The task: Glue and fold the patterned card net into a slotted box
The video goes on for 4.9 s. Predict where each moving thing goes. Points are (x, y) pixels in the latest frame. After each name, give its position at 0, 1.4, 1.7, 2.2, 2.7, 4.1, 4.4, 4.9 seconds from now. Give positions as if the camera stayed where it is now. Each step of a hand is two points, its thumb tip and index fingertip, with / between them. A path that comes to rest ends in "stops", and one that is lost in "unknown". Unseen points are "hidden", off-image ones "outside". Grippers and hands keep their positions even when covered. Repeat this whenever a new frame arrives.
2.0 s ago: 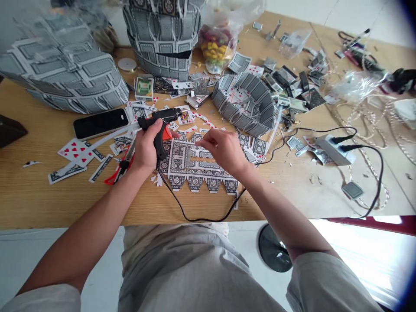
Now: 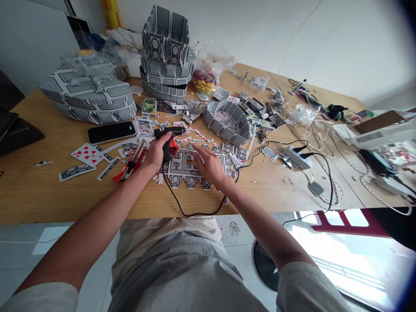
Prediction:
black hot glue gun with orange trigger: (168, 133) (167, 134) (168, 133) (168, 134) (169, 133) (161, 131) (156, 153) (158, 160)
left hand: (172, 131)/(176, 144) (171, 131)/(175, 144) (171, 131)/(175, 145) (171, 132)/(175, 145) (171, 131)/(175, 145) (167, 131)/(170, 144) (164, 155)/(163, 167) (164, 162)/(164, 172)
right hand: (195, 156)/(190, 147) (203, 156)/(192, 152) (202, 158)/(191, 155) (200, 161)/(192, 158) (202, 157)/(191, 154) (189, 151)/(185, 154) stops

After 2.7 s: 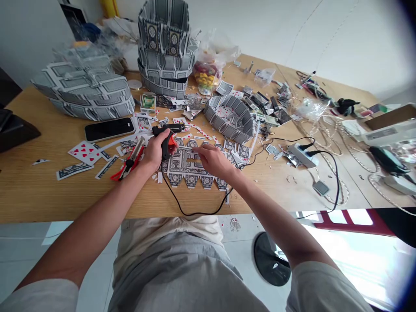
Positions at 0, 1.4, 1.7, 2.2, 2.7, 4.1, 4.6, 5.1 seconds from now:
black hot glue gun with orange trigger: (167, 131) (158, 128) (154, 152) (156, 159) (155, 158) (173, 151) (176, 158) (181, 161)
left hand: (169, 129)/(173, 143) (164, 129)/(169, 142) (162, 154)/(161, 166) (162, 161)/(163, 171) (161, 161)/(162, 172) (179, 156)/(171, 169) (180, 164)/(172, 163) (173, 169)/(170, 163)
right hand: (202, 156)/(191, 152) (189, 149)/(185, 152) (189, 149)/(186, 151) (189, 150)/(187, 152) (191, 148)/(186, 151) (193, 149)/(189, 152) stops

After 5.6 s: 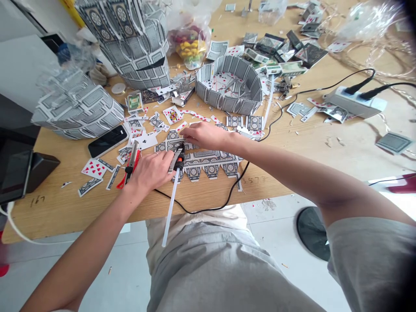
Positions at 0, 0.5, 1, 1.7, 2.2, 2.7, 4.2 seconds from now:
black hot glue gun with orange trigger: (179, 156) (178, 156) (176, 156) (173, 158) (139, 145) (150, 153) (146, 162)
left hand: (171, 168)/(169, 161) (172, 168)/(169, 162) (171, 165)/(167, 161) (167, 164)/(163, 164) (146, 148)/(150, 155) (156, 156)/(158, 164) (150, 167)/(160, 167)
right hand: (187, 139)/(183, 139) (187, 139)/(183, 140) (187, 138)/(184, 140) (187, 139)/(186, 144) (186, 142)/(185, 148) (189, 143)/(184, 148) (203, 166)/(199, 165)

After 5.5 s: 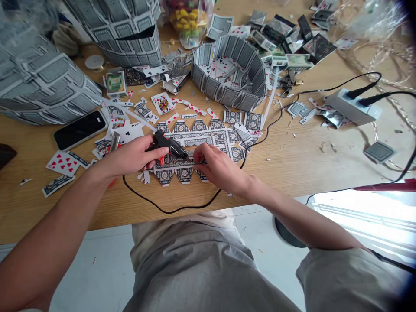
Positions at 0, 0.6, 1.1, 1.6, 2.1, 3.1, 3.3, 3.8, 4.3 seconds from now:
black hot glue gun with orange trigger: (168, 146) (171, 143) (165, 142) (114, 152) (132, 132) (121, 115) (121, 113) (126, 113) (139, 112)
left hand: (172, 152)/(162, 157) (174, 151)/(164, 153) (167, 153)/(159, 150) (119, 156)/(122, 165) (138, 144)/(141, 145) (112, 119)/(130, 129) (113, 120)/(132, 129) (119, 119)/(134, 128) (141, 130)/(150, 122)
right hand: (198, 165)/(197, 162) (203, 166)/(197, 169) (203, 172)/(193, 172) (199, 172)/(192, 173) (196, 174)/(189, 170) (136, 131)/(138, 116) (149, 112)/(157, 119) (174, 112)/(176, 111) (206, 105)/(204, 105)

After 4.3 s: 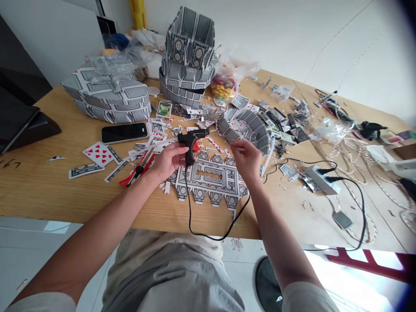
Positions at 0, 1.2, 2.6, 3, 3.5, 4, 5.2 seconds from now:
black hot glue gun with orange trigger: (191, 138) (191, 138) (191, 138) (195, 135) (208, 149) (301, 179) (292, 187)
left hand: (189, 150)/(193, 146) (189, 149)/(189, 149) (189, 149)/(191, 149) (198, 151)/(197, 148) (208, 171)/(206, 160) (199, 164)/(199, 164) (197, 175)/(197, 165)
right hand: (233, 147)/(230, 147) (232, 151)/(238, 156) (231, 153)/(234, 154) (229, 151)/(231, 153) (209, 179)/(210, 172) (304, 201)/(299, 200) (290, 196)/(295, 187)

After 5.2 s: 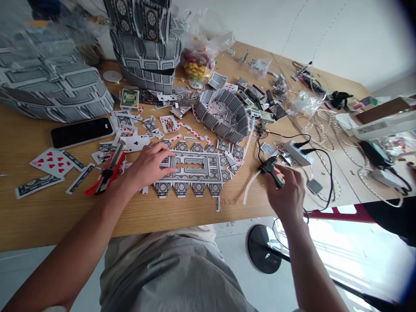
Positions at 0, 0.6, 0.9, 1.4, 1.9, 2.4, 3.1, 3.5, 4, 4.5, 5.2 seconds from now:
left hand: (176, 169)/(175, 158) (178, 167)/(175, 158) (178, 165)/(177, 157) (177, 163)/(176, 156) (181, 161)/(179, 155) (181, 161)/(180, 156) (180, 161)/(179, 157) (181, 161)/(179, 157) (180, 161)/(179, 157) (178, 159)/(179, 158) (187, 172)/(187, 167)
right hand: (268, 174)/(272, 165) (190, 158)/(182, 149) (191, 160)/(182, 151) (186, 162)/(183, 158) (186, 161)/(183, 162) (186, 161)/(182, 157) (186, 161)/(183, 157) (186, 161)/(183, 160) (187, 161)/(183, 160) (191, 160)/(189, 158) (208, 143)/(205, 144)

